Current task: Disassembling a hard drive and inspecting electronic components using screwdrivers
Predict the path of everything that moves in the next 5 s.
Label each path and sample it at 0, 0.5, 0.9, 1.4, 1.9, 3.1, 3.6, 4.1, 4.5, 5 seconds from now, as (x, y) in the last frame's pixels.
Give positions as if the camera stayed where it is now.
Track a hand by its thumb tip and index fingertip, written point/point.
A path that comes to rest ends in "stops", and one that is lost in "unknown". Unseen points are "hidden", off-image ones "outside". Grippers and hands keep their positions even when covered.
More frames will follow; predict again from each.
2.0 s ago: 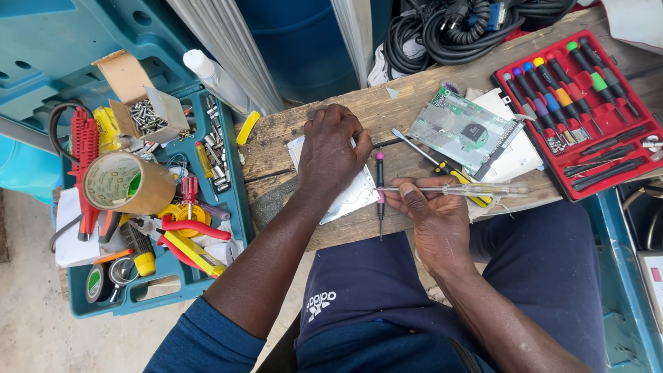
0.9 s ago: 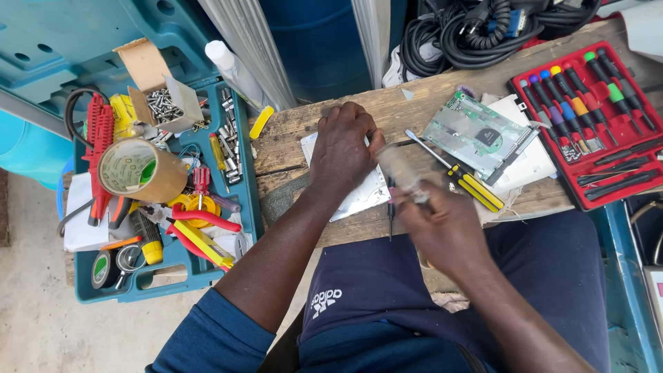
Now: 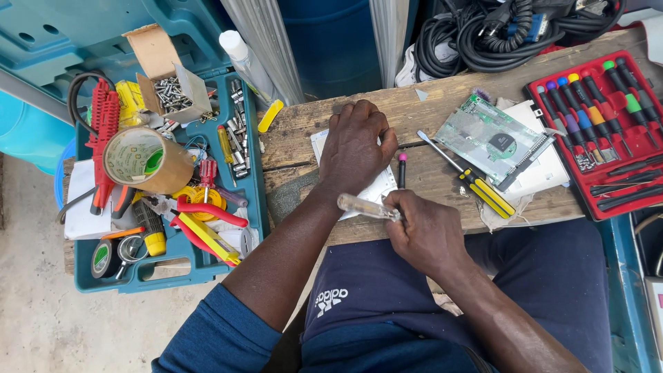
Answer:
silver hard drive: (365, 184) (364, 182) (364, 185) (364, 184) (365, 184) (360, 172) (361, 172) (361, 170) (356, 169) (355, 172)
clear-handled screwdriver: (393, 214) (393, 210) (382, 220) (444, 204) (464, 177) (459, 223) (431, 240) (442, 208) (425, 181) (427, 184)
left hand: (392, 130)/(381, 140) (392, 131)/(381, 141) (393, 131)/(380, 141) (393, 130)/(380, 140) (397, 131)/(382, 136) (365, 207)/(358, 120) (365, 207)/(356, 125) (380, 231)/(357, 135) (379, 228)/(354, 130) (375, 226)/(356, 129)
right hand: (392, 213)/(389, 206) (383, 210)/(386, 191) (389, 216)/(380, 208) (442, 207)/(440, 192) (468, 183)/(461, 167) (415, 217)/(419, 208) (397, 220)/(395, 218) (408, 206)/(405, 199) (397, 199)/(400, 192) (391, 194)/(399, 187)

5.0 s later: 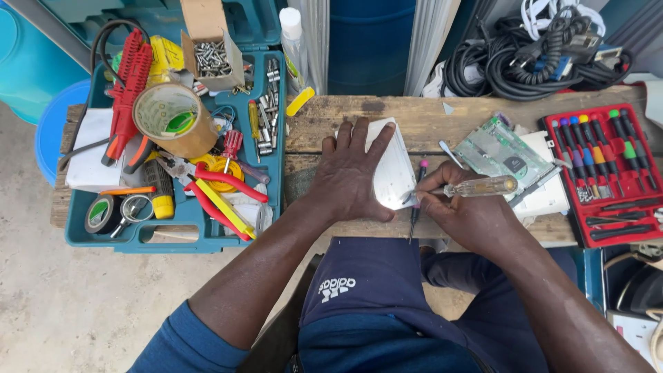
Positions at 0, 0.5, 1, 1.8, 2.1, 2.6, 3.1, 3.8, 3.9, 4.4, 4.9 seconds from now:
silver hard drive: (382, 168) (385, 169) (382, 170) (378, 171) (377, 169) (377, 170) (381, 171) (397, 163) (398, 162) (396, 164) (355, 143)
clear-handled screwdriver: (451, 190) (456, 200) (442, 210) (443, 182) (449, 181) (436, 193) (494, 169) (459, 173) (467, 179) (466, 182) (392, 184)
pink and black precision screwdriver: (416, 205) (416, 205) (416, 205) (416, 205) (416, 205) (416, 205) (416, 205) (416, 205) (416, 205) (416, 205) (369, 199)
left hand: (392, 222)/(391, 127) (395, 224)/(394, 129) (394, 222)/(388, 129) (388, 222)/(381, 133) (391, 221)/(379, 132) (390, 221)/(379, 132) (392, 226)/(379, 131) (409, 228)/(392, 122) (408, 229)/(391, 123) (409, 214)/(392, 117) (351, 159)/(352, 110)
right hand: (415, 193)/(422, 188) (418, 205)/(423, 200) (413, 209)/(419, 203) (412, 191)/(415, 184) (414, 193)/(420, 190) (409, 195)/(412, 187) (448, 178)/(453, 176) (446, 185)/(434, 176) (442, 190)/(433, 178) (432, 175)/(427, 163) (367, 208)/(387, 190)

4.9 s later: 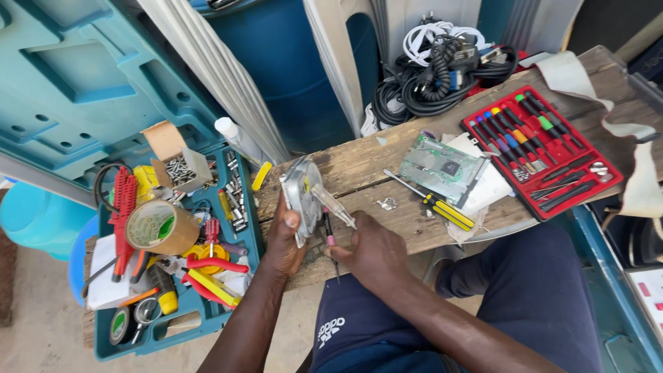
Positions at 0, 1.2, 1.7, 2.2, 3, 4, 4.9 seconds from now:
silver hard drive: (301, 199) (310, 200) (342, 209) (346, 211) (349, 214) (347, 229) (347, 225)
clear-handled screwdriver: (349, 221) (538, 155) (534, 133) (565, 125) (395, 208) (396, 189) (436, 198)
pink and black precision screwdriver: (330, 240) (505, 166) (508, 142) (539, 131) (544, 132) stops
left hand: (296, 215)/(295, 172) (312, 217)/(295, 166) (355, 250)/(324, 172) (353, 246)/(332, 174) (356, 255)/(331, 175) (335, 218)/(330, 186) (339, 204)/(339, 188)
right hand: (333, 249)/(349, 226) (508, 182)/(514, 170) (513, 153)/(517, 145) (545, 138)/(548, 136) (358, 237)/(360, 205) (380, 202)/(365, 189) (412, 203)/(404, 206)

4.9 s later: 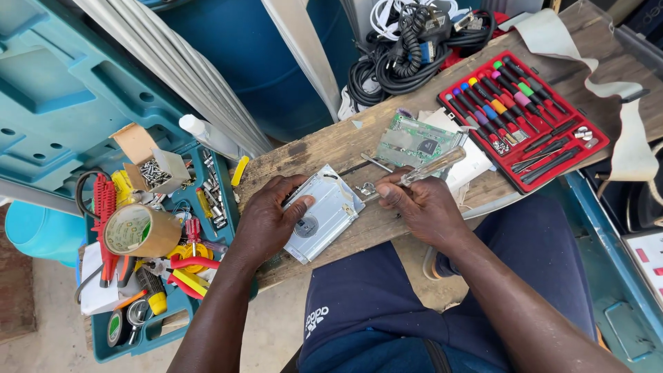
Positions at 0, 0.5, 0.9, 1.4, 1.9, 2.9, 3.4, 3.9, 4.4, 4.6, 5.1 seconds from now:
silver hard drive: (319, 213) (322, 213) (324, 213) (323, 208) (325, 211) (314, 199) (318, 201) (320, 202) (325, 205) (328, 208) (333, 209)
clear-handled screwdriver: (408, 178) (406, 179) (407, 179) (404, 224) (414, 228) (391, 239) (388, 238) (388, 238) (397, 242) (399, 237) (390, 227)
left hand: (309, 192)/(309, 176) (312, 193)/(310, 175) (311, 195)/(310, 177) (318, 198)/(314, 176) (318, 188)/(318, 179) (299, 166)/(303, 160) (309, 176)/(312, 155) (316, 181)/(322, 159) (320, 188)/(328, 164) (323, 199)/(328, 177) (330, 205)/(336, 185)
right hand: (384, 186)/(378, 189) (385, 182)/(377, 187) (385, 180)/(379, 181) (403, 225)/(375, 189) (407, 219)/(392, 186) (384, 234)/(372, 215) (384, 230)/(372, 212) (385, 228)/(372, 213) (386, 229)/(373, 220) (391, 219)/(374, 209) (379, 207)/(364, 197)

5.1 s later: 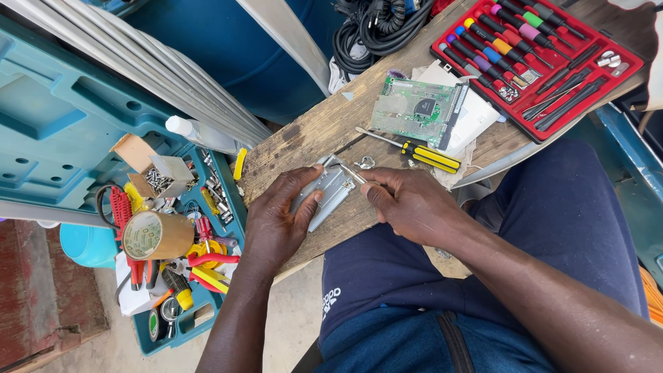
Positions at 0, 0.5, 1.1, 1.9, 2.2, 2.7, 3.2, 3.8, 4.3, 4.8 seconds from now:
silver hard drive: (323, 193) (315, 195) (310, 198) (324, 195) (327, 191) (329, 187) (322, 187) (315, 187) (323, 188) (319, 184)
clear-handled screwdriver: (388, 203) (384, 201) (383, 208) (386, 197) (382, 188) (387, 180) (387, 178) (383, 182) (395, 199) (398, 208)
left hand: (320, 189)/(323, 168) (317, 190)/(313, 164) (306, 197)/(314, 171) (334, 210)/(325, 174) (328, 209)/(328, 175) (327, 208)/(323, 173) (327, 200)/(321, 175) (298, 184)/(315, 192) (309, 177)/(326, 165) (295, 148)/(312, 150)
right hand: (373, 184)/(359, 175) (359, 183)/(344, 171) (366, 199)/(353, 181) (371, 196)/(360, 176) (376, 190)/(364, 177) (382, 184)/(372, 167) (381, 181)/(374, 165) (379, 184)/(370, 169) (373, 186)/(370, 174) (374, 176)/(365, 189)

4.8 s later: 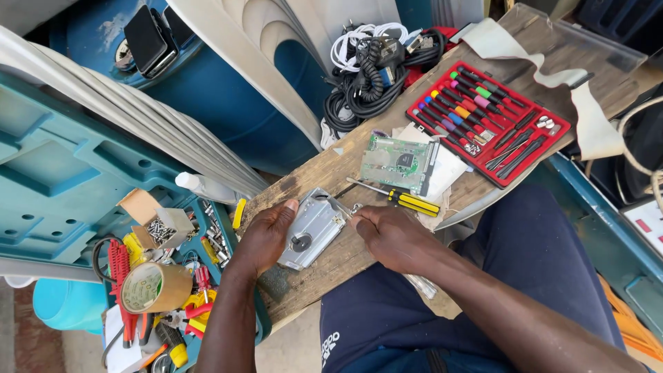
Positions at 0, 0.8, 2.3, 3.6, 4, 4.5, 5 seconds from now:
silver hard drive: (312, 229) (314, 231) (312, 229) (324, 242) (320, 239) (310, 236) (314, 236)
clear-handled screwdriver: (383, 249) (371, 229) (367, 235) (378, 248) (393, 258) (479, 123) (463, 130)
left hand: (290, 198)/(304, 199) (296, 202)/(309, 205) (293, 209)/(310, 208) (319, 245)/(325, 220) (314, 234)/(318, 214) (301, 223)/(310, 209) (302, 224)/(313, 211)
right hand: (361, 221)/(353, 232) (349, 211)/(348, 230) (351, 214)/(330, 206) (365, 243)/(360, 229) (375, 248)/(368, 248) (455, 109)/(454, 99) (391, 194)/(392, 179)

